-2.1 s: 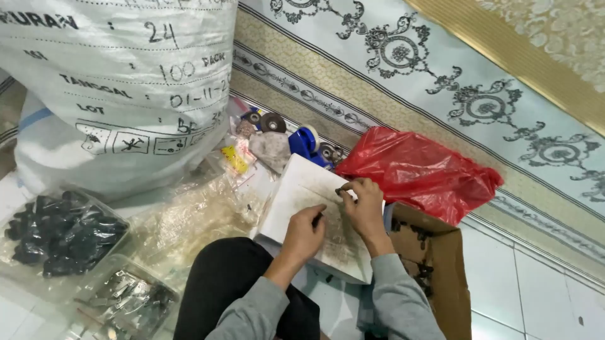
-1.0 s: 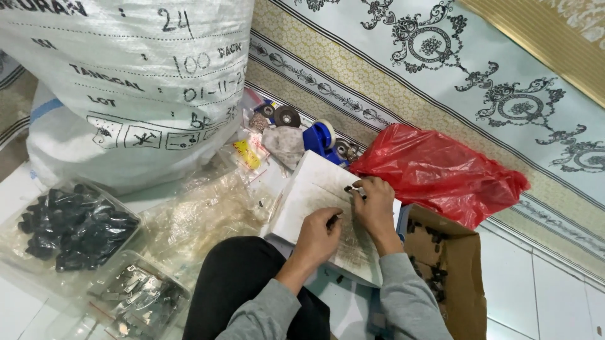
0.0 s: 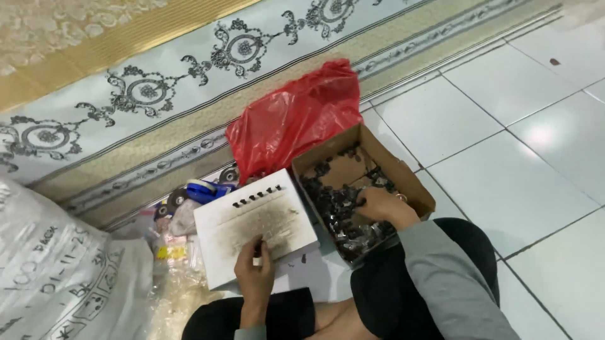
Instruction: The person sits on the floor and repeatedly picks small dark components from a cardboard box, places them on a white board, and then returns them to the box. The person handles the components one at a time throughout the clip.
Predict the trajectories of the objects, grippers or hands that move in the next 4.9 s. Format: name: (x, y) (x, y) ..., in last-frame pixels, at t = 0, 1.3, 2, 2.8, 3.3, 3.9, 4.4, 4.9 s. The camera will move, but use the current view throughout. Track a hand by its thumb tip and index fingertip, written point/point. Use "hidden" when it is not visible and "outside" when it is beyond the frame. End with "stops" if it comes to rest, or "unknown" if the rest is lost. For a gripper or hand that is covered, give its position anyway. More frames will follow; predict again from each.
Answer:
small black clip component: hidden hidden (357, 174) (366, 174) (354, 184) (348, 195) (331, 202) (275, 212)
left hand: (265, 245)/(262, 236) (353, 179)/(351, 182) (348, 178)/(348, 181) (335, 186)/(339, 187) (340, 191)/(340, 186) (346, 199)/(344, 194) (330, 207)/(330, 201) (292, 246)/(295, 237)
right hand: (355, 209)/(357, 201) (362, 180)/(367, 187) (361, 173)/(359, 174) (365, 172)/(364, 177) (356, 183)/(354, 186) (353, 195)/(352, 198) (333, 204)/(334, 205) (279, 210)/(280, 208)

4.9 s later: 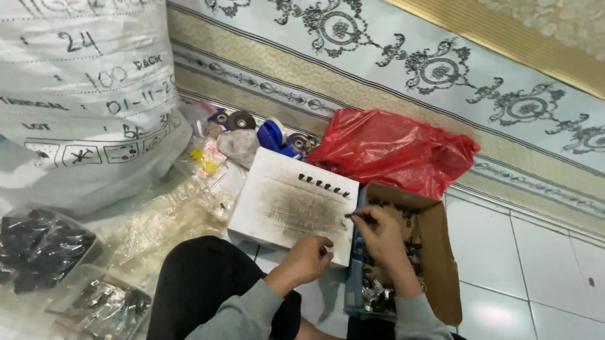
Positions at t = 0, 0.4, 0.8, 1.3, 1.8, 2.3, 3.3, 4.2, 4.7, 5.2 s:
small black clip component: (349, 215) (298, 171) (296, 174) stops
small black clip component: hidden hidden hidden hidden hidden hidden hidden (433, 245) (415, 247) (417, 246)
left hand: (332, 253)/(333, 245) (336, 254)/(331, 252) (333, 252)/(328, 254) (333, 252)/(327, 253) (337, 243)/(339, 238) (350, 256)/(337, 265) (394, 242)/(389, 237) (398, 245)/(393, 246) (407, 246)/(403, 244) (405, 243)/(403, 240)
right hand: (354, 217)/(354, 215) (300, 170)/(302, 168) (299, 175)/(300, 171) (305, 172)/(305, 166) (414, 235)/(418, 230) (398, 265)/(401, 251) (429, 255)/(422, 252) (437, 247)/(431, 245) (428, 252)/(421, 251) (430, 252)/(422, 253)

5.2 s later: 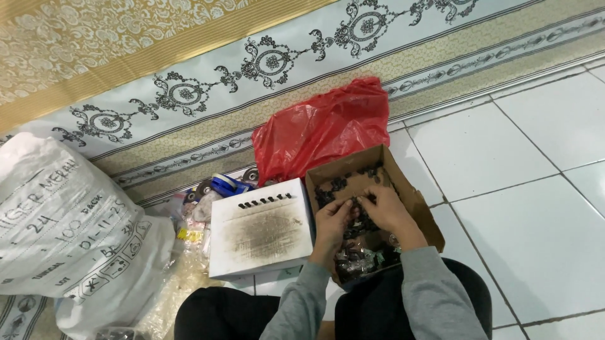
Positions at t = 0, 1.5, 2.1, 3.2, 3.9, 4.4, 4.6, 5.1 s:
small black clip component: (355, 198) (262, 209) (242, 205) (238, 208) stops
left hand: (350, 201)/(351, 199) (311, 289)/(295, 287) (303, 286)/(303, 288) (302, 284)/(292, 281) (313, 282)/(314, 282) (315, 277)/(313, 277) (315, 277)/(313, 275) (313, 264)/(312, 260)
right hand: (361, 197)/(360, 202) (263, 210)/(268, 207) (246, 205)/(245, 202) (310, 192)/(313, 186) (348, 235)/(356, 227) (350, 236)/(361, 221) (349, 237)/(357, 226) (362, 225)/(370, 214)

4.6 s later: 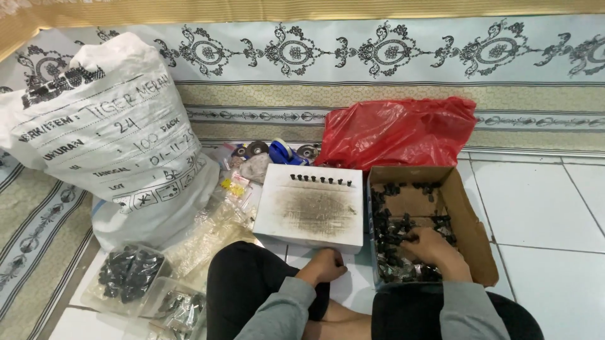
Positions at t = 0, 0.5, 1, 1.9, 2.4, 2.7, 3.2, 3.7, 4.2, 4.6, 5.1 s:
small black clip component: hidden hidden hidden hidden hidden hidden hidden (429, 208) (433, 209) (392, 226) (316, 236)
left hand: (347, 269)/(343, 267) (362, 257)/(358, 253) (388, 219)/(388, 220) (403, 223)/(399, 222) (414, 217)/(412, 220) (422, 213)/(417, 219) (408, 225)/(406, 223) (414, 208)/(412, 207) (397, 208)/(397, 207) (319, 227)/(324, 224) (300, 233)/(304, 228)
right hand: (401, 244)/(408, 236) (418, 236)/(424, 230) (445, 229)/(446, 224) (448, 223)/(445, 221) (429, 220)/(426, 222) (427, 215)/(427, 219) (441, 211)/(439, 212) (436, 210)/(433, 207) (436, 209)/(431, 208) (393, 225)/(391, 228) (317, 238)/(316, 237)

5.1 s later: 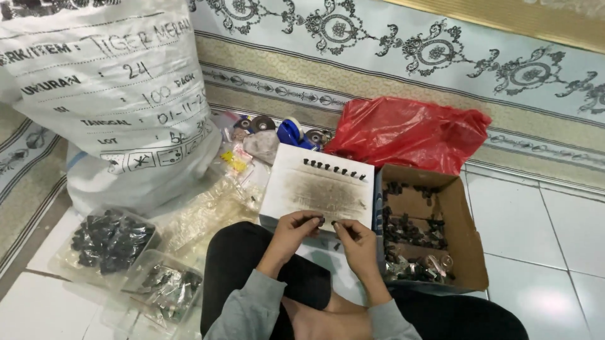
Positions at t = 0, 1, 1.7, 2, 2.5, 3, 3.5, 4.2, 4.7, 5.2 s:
small black clip component: (334, 223) (326, 221) (323, 214) (320, 209) (305, 160) (295, 159) stops
left hand: (321, 219)/(323, 213) (323, 218)/(327, 214) (319, 212)/(323, 209) (316, 208)/(318, 206) (318, 207)/(321, 206) (321, 208)/(327, 208) (320, 208)/(324, 208) (324, 206)/(323, 205) (313, 210)/(314, 221) (367, 226)/(370, 220)
right hand: (335, 225)/(333, 225) (329, 220)/(328, 226) (327, 213)/(325, 220) (322, 209)/(319, 213) (304, 162)/(306, 158) (296, 158)/(298, 156) (298, 161)/(300, 156) (325, 168)/(326, 163) (419, 251)/(424, 249) (420, 245)/(420, 239)

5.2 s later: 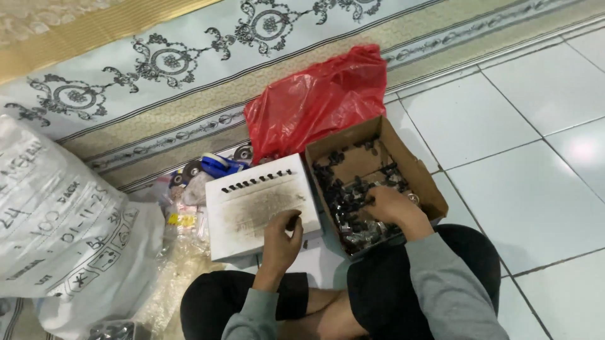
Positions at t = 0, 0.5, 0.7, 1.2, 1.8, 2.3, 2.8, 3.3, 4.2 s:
small black clip component: hidden hidden hidden hidden (372, 178) (376, 166) (346, 196) (326, 215) (322, 208)
left hand: (299, 221)/(300, 213) (338, 184)/(338, 187) (335, 182)/(333, 184) (354, 181)/(356, 177) (368, 182)/(368, 179) (355, 183)/(352, 179) (324, 213)/(324, 206) (326, 220)/(326, 214) (305, 224)/(306, 213)
right hand: (365, 206)/(368, 197) (372, 190)/(375, 188) (375, 182)/(374, 182) (376, 184)/(375, 181) (375, 176)/(375, 179) (375, 164)/(380, 165) (346, 198)/(344, 204) (329, 215)/(325, 220) (329, 210)/(328, 205)

